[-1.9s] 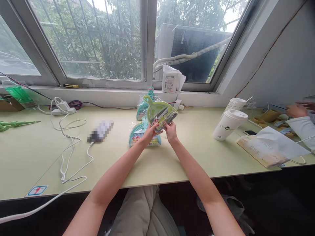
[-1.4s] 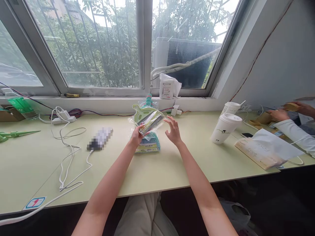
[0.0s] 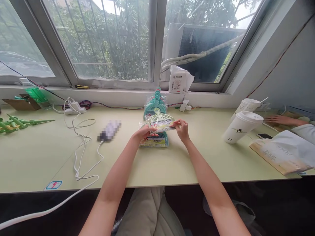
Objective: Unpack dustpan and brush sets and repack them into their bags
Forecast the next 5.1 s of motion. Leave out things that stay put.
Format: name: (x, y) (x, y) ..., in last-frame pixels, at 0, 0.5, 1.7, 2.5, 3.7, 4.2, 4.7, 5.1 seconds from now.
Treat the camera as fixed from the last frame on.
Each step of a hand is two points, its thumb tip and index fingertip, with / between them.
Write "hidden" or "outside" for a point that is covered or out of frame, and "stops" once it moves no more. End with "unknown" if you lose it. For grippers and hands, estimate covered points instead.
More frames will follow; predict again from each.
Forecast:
green dustpan and brush set in bag: (159, 122) (161, 120) (166, 116) (129, 102) (120, 99) stops
stack of bagged dustpan sets: hidden hidden hidden (152, 137) (152, 137) (152, 137) (158, 134) (154, 117)
teal dustpan: (156, 138) (156, 138) (156, 138) (156, 138) (156, 138) (156, 138) (157, 133) (153, 117)
small teal brush: (156, 136) (156, 136) (156, 136) (156, 136) (156, 136) (156, 136) (157, 131) (153, 115)
colorful paper label: (154, 142) (154, 142) (154, 142) (154, 142) (154, 142) (154, 142) (158, 142) (153, 124)
clear plastic bag: (156, 138) (156, 138) (156, 138) (156, 138) (156, 138) (156, 138) (157, 133) (153, 117)
left hand: (158, 130)/(157, 127) (158, 131)/(158, 126) (158, 123)/(150, 113) (120, 109)/(119, 106) (113, 105)/(105, 102) (138, 115)/(135, 121) (151, 129)/(145, 123) (146, 114)/(144, 111)
right hand: (174, 123)/(174, 124) (171, 124)/(174, 118) (174, 123)/(179, 120) (171, 125)/(171, 123) (168, 126)/(166, 129) (162, 128)/(162, 128) unknown

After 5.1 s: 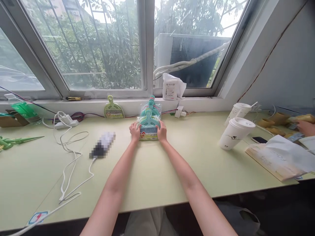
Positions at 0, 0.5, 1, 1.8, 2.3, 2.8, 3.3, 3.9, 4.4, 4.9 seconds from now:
stack of bagged dustpan sets: (149, 127) (149, 113) (151, 113) (152, 113) (155, 116) (152, 116) stops
teal dustpan: (149, 127) (149, 114) (152, 116) (152, 115) (149, 120) (133, 123) (141, 129) (149, 133) (153, 137) (151, 140)
small teal brush: (149, 125) (150, 113) (153, 115) (152, 114) (149, 119) (131, 122) (140, 127) (147, 131) (151, 135) (149, 139)
colorful paper label: (149, 135) (149, 121) (150, 121) (151, 122) (149, 128) (136, 127) (144, 134) (152, 140) (158, 140) (155, 144)
clear plastic bag: (149, 127) (149, 114) (152, 116) (152, 115) (149, 121) (133, 123) (142, 129) (149, 133) (153, 137) (149, 139)
left hand: (141, 124)/(139, 121) (142, 115)/(139, 110) (144, 116)/(139, 110) (144, 118)/(144, 119) (138, 119)/(137, 118) (125, 128)/(127, 126) (137, 136)/(136, 130) (144, 140)/(141, 132) (141, 134)/(147, 134) (132, 131)/(136, 133)
right hand: (158, 125)/(159, 119) (159, 115)/(160, 109) (158, 117)/(165, 111) (158, 116)/(164, 112) (166, 119)/(166, 114) (153, 129)/(152, 125) (159, 134)/(156, 129) (156, 140)/(157, 144) (162, 137)/(166, 136) (159, 140)/(159, 137)

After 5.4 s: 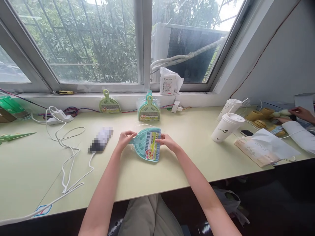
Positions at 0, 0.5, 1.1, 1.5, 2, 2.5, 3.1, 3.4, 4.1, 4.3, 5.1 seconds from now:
teal dustpan: (147, 144) (160, 130) (162, 130) (153, 135) (149, 136) (153, 141) (146, 139) (146, 139) (146, 137) (151, 139) (156, 139)
small teal brush: (145, 142) (158, 128) (161, 128) (151, 133) (149, 136) (160, 143) (176, 140) (176, 140) (160, 138) (157, 134) (155, 135)
colorful paper label: (153, 146) (163, 133) (165, 133) (157, 137) (175, 128) (180, 129) stops
clear plastic bag: (143, 142) (131, 137) (117, 131) stops
right hand: (155, 140)/(154, 137) (165, 131)/(167, 130) (167, 132)/(169, 130) (160, 134)/(161, 133) (178, 127)/(173, 134) (164, 131)/(161, 134) (172, 133)/(173, 133) (171, 135)/(174, 134) (154, 131)/(156, 131) (151, 131)/(152, 130) (150, 135)/(151, 135)

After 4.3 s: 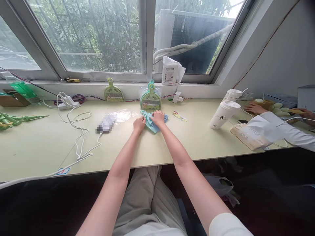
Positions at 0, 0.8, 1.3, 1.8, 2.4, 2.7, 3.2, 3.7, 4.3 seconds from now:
teal dustpan: (152, 125) (156, 124) (147, 116) (141, 113) (150, 117) (146, 115) (146, 114) (148, 114) (153, 114)
small teal brush: (157, 120) (156, 121) (146, 116) (141, 113) (148, 115) (144, 112) (144, 112) (146, 112) (151, 113)
colorful paper label: (180, 117) (180, 117) (180, 117) (168, 117) (153, 112) (151, 113) (151, 114) (151, 115) (155, 115)
left hand: (145, 118)/(145, 120) (145, 121)/(150, 120) (145, 118)/(143, 114) (139, 116)/(137, 113) (144, 114)/(147, 113) (144, 116)/(143, 113) (144, 117)/(143, 113) (146, 119)/(144, 113) (135, 118)/(134, 116)
right hand: (152, 117)/(153, 117) (150, 121)/(152, 121) (160, 111)/(159, 109) (164, 117)/(164, 117) (150, 116)/(150, 110) (147, 119)/(147, 112) (147, 120)/(146, 113) (153, 114)/(155, 114) (157, 116)/(159, 114)

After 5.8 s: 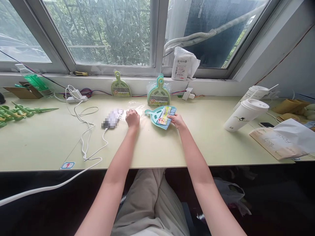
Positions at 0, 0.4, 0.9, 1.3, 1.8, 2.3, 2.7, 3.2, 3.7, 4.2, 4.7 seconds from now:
teal dustpan: (161, 116) (155, 118) (154, 113) (156, 109) (156, 107) (160, 108) (163, 108) (164, 109) (164, 104) (159, 106) (155, 107)
small teal brush: (159, 115) (153, 117) (153, 111) (155, 106) (154, 105) (158, 106) (162, 105) (163, 106) (163, 102) (158, 103) (154, 105)
colorful paper label: (165, 115) (157, 117) (157, 112) (159, 111) (158, 113) (163, 115) (165, 117) (166, 116) (166, 108) (161, 110) (156, 113)
clear plastic bag: (133, 110) (147, 108) (148, 104) (151, 103) (152, 103) (157, 105) (162, 105) (163, 105) (162, 102) (158, 105) (154, 107)
left hand: (137, 114)/(137, 114) (148, 113)/(148, 114) (143, 106)/(147, 107) (154, 110)/(152, 106) (156, 114)/(147, 104) (160, 114)/(146, 103) (163, 117)/(153, 104) (162, 116)/(154, 104) (161, 113)/(159, 106) (155, 113)/(153, 108) (150, 112)/(147, 108)
right hand: (167, 117)/(168, 114) (159, 118)/(161, 115) (159, 114)/(162, 112) (161, 113)/(163, 112) (160, 114)/(162, 111) (165, 113)/(166, 112) (171, 110)/(170, 111) (172, 109)/(169, 110) (166, 110)/(168, 107) (162, 113)/(164, 110) (162, 117)/(162, 117)

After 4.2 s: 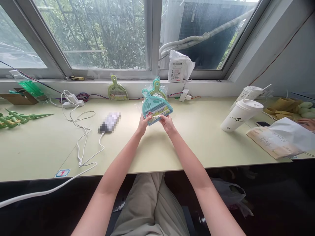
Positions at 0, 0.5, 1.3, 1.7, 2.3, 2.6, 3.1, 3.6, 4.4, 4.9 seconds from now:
teal dustpan: (156, 109) (152, 110) (155, 113) (156, 115) (143, 102) (126, 98) (118, 97) (117, 94) (115, 91) (115, 91)
small teal brush: (155, 106) (151, 108) (154, 111) (155, 113) (144, 101) (127, 96) (118, 95) (117, 92) (114, 89) (114, 89)
colorful paper label: (158, 113) (153, 116) (157, 118) (157, 119) (142, 110) (125, 105) (119, 103) (118, 99) (115, 97) (115, 97)
clear plastic bag: (155, 108) (151, 110) (155, 113) (156, 115) (143, 102) (126, 98) (118, 97) (117, 94) (115, 91) (115, 91)
left hand: (152, 116)/(150, 111) (148, 115)/(144, 111) (151, 122)/(152, 118) (151, 118)/(145, 111) (133, 108)/(132, 105) (115, 102)/(114, 103) (110, 105)/(109, 105) (110, 101)/(108, 96) (108, 98)/(96, 92) (136, 107)/(135, 102)
right hand: (159, 115)/(161, 113) (159, 120)/(159, 119) (166, 113)/(165, 112) (165, 117)/(167, 115) (151, 116)/(156, 109) (135, 108)/(138, 104) (129, 104)/(128, 100) (129, 101)/(129, 95) (127, 102)/(126, 95) (164, 108)/(166, 107)

